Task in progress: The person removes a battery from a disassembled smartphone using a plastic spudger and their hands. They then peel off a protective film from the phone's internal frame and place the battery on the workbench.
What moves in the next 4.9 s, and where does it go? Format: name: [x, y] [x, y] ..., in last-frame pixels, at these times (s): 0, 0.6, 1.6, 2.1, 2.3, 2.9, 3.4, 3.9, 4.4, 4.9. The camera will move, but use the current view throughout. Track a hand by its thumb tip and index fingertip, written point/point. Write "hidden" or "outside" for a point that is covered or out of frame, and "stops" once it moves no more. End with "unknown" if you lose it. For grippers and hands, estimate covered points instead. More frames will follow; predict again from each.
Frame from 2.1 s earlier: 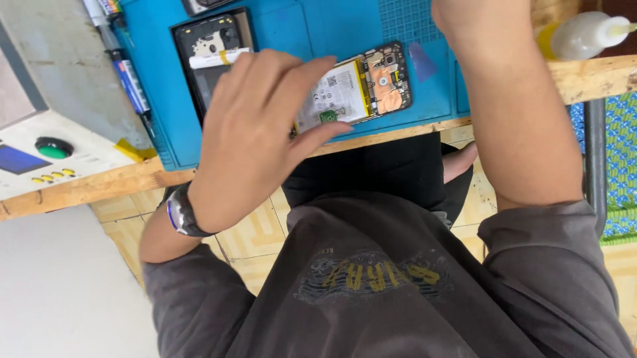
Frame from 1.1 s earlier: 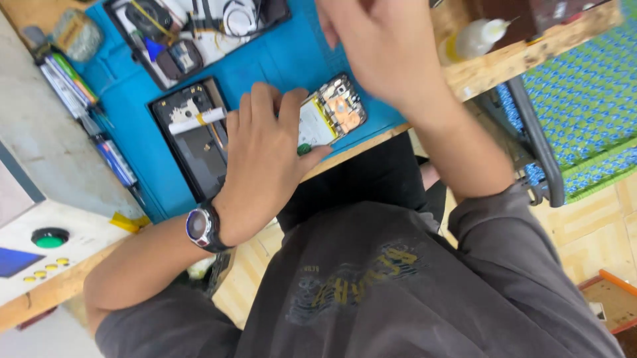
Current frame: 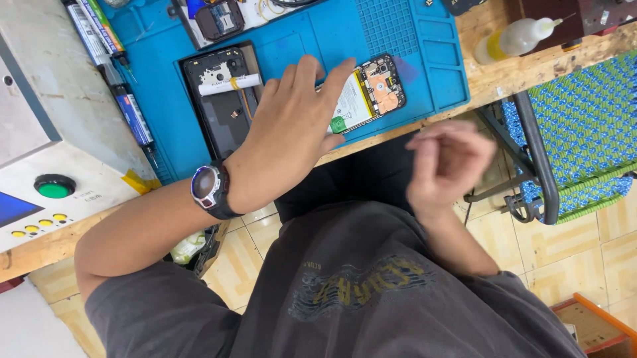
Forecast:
opened smartphone with exposed battery: [348, 101] [340, 102] [334, 96] [332, 100] [334, 97] [333, 98] [334, 100] [337, 102] stops
left hand: [335, 137]/[347, 64] [282, 132]/[305, 98] [301, 105]/[304, 102] [295, 102]/[295, 104] [300, 106]/[300, 100] [294, 105]/[295, 113] [296, 105]/[297, 118] [307, 108]/[300, 104] [306, 109]/[304, 103] [305, 107]/[300, 99]
right hand: [434, 138]/[451, 137] [343, 119]/[346, 114] [332, 117]/[339, 114] [337, 116]/[344, 116] [338, 121]/[343, 112] [345, 123]/[346, 126] [344, 128]/[346, 130] [347, 134]/[346, 134] [352, 136]/[351, 139] [341, 133]/[344, 129]

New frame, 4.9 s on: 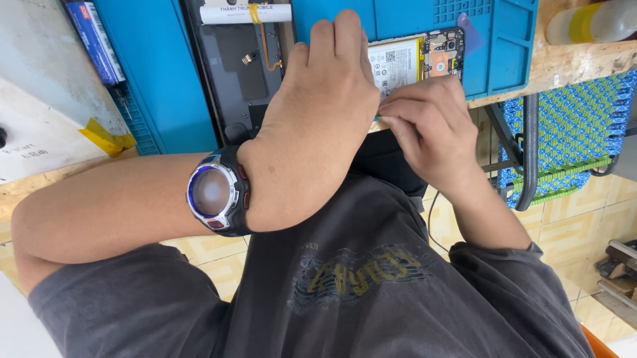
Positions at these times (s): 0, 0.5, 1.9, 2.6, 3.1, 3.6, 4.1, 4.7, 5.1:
opened smartphone with exposed battery: [388, 73] [387, 71] [399, 81] [418, 75] [417, 75] [408, 78] [413, 74] [417, 72] [443, 80]
left hand: [341, 68]/[337, 56] [330, 62]/[337, 68] [342, 114]/[378, 54] [374, 110]/[376, 119] [369, 116]/[379, 117] [360, 123]/[374, 116] [379, 122]/[384, 114] [383, 125]/[387, 121] [397, 135]/[406, 124]
right hand: [381, 110]/[387, 107] [395, 101]/[394, 98] [385, 123]/[398, 95] [404, 106]/[403, 105] [409, 99]/[405, 109] [401, 100]/[400, 109] [402, 102]/[403, 111] [409, 92]/[407, 100] [435, 138]/[444, 119]

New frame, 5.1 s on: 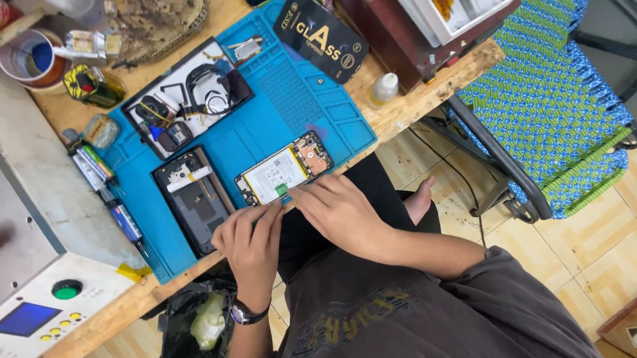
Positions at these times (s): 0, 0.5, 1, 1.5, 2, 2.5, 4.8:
left hand: [282, 211]/[277, 203] [280, 209]/[286, 209] [281, 211]/[287, 209] [285, 213]/[286, 209] [282, 213]/[285, 209] [281, 212]/[285, 208] [285, 190]/[287, 183]
right hand: [298, 204]/[292, 192] [464, 79]/[463, 72] outside outside/[463, 9] outside/[460, 1] outside/[464, 9] unknown

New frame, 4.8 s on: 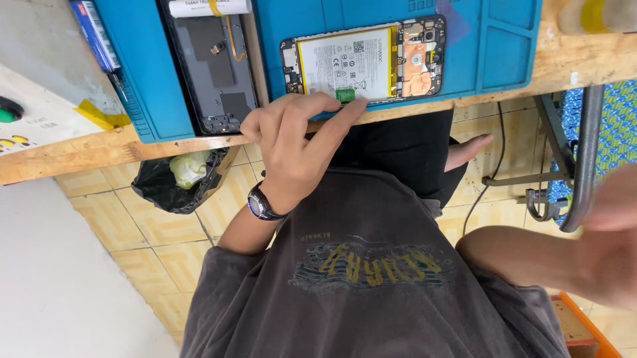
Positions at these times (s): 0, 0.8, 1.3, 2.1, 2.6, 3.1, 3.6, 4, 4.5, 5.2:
opened smartphone with exposed battery: [362, 66] [362, 54] [363, 55] [359, 49] [360, 53] [362, 54] [342, 57] [356, 71] [355, 72] [361, 72]
thin yellow-handled pry tool: hidden [464, 86] [426, 81] [416, 106] [398, 114] [376, 135] [364, 139] [362, 153] [361, 173] [368, 172]
left hand: [349, 100]/[359, 94] [343, 97]/[358, 90] [354, 102]/[356, 97] [340, 96]/[353, 89] [337, 98]/[351, 91] [347, 101]/[352, 96] [315, 71]/[329, 56] [323, 88]/[332, 58] [322, 80]/[327, 76] [326, 83]/[332, 65]

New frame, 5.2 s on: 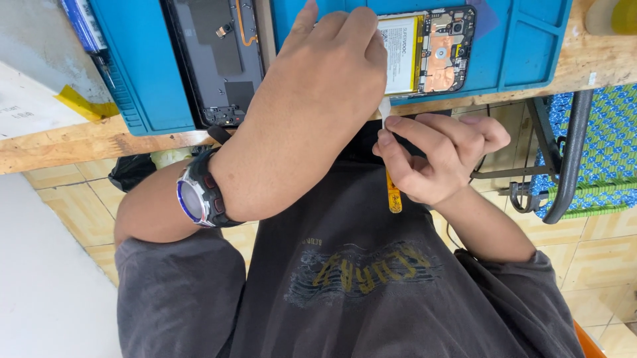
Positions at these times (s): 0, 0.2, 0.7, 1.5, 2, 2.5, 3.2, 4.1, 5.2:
opened smartphone with exposed battery: [392, 56] [394, 56] [395, 54] [382, 50] [384, 47] [386, 46] [379, 56] [393, 53] [389, 41]
thin yellow-handled pry tool: [390, 164] [388, 164] [384, 157] [468, 81] [432, 83] [386, 121] [371, 159] [513, 107] [433, 105]
left hand: [352, 67]/[361, 47] [354, 65]/[363, 46] [356, 58]/[364, 49] [344, 97]/[369, 27] [350, 104]/[365, 26] [346, 88]/[372, 24] [337, 73]/[364, 43] [347, 72]/[373, 58] [340, 98]/[349, 90]
right hand: [390, 127]/[391, 124] [387, 130]/[379, 141] [380, 131]/[390, 120] [424, 80]/[421, 81] [395, 81]/[395, 80] [372, 74]/[371, 97] [360, 108]/[368, 126] [475, 91]/[458, 87] [382, 95]/[383, 91]

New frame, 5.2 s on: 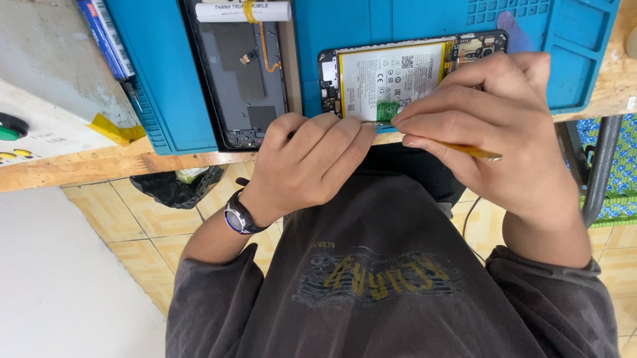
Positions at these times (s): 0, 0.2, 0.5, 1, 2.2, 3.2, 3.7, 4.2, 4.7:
opened smartphone with exposed battery: [408, 81] [411, 84] [407, 94] [399, 97] [406, 96] [407, 86] [409, 82] [402, 89] [399, 90]
thin yellow-handled pry tool: [453, 146] [402, 168] [393, 178] [392, 192] [391, 213] [467, 134] [424, 154] [420, 163] [407, 199]
left hand: [358, 136]/[367, 125] [360, 137]/[367, 129] [358, 139]/[362, 138] [362, 119]/[367, 78] [350, 87]/[353, 87] [370, 123]/[381, 130] [372, 129]/[382, 128] [353, 87]/[374, 79] [350, 93]/[360, 80]
right hand: [400, 134]/[401, 129] [405, 110]/[397, 144] [406, 115]/[391, 154] [400, 135]/[389, 165] [391, 162]/[382, 164] [422, 129]/[416, 119] [399, 120]/[404, 136] [428, 108]/[404, 142] [386, 144]/[394, 153]

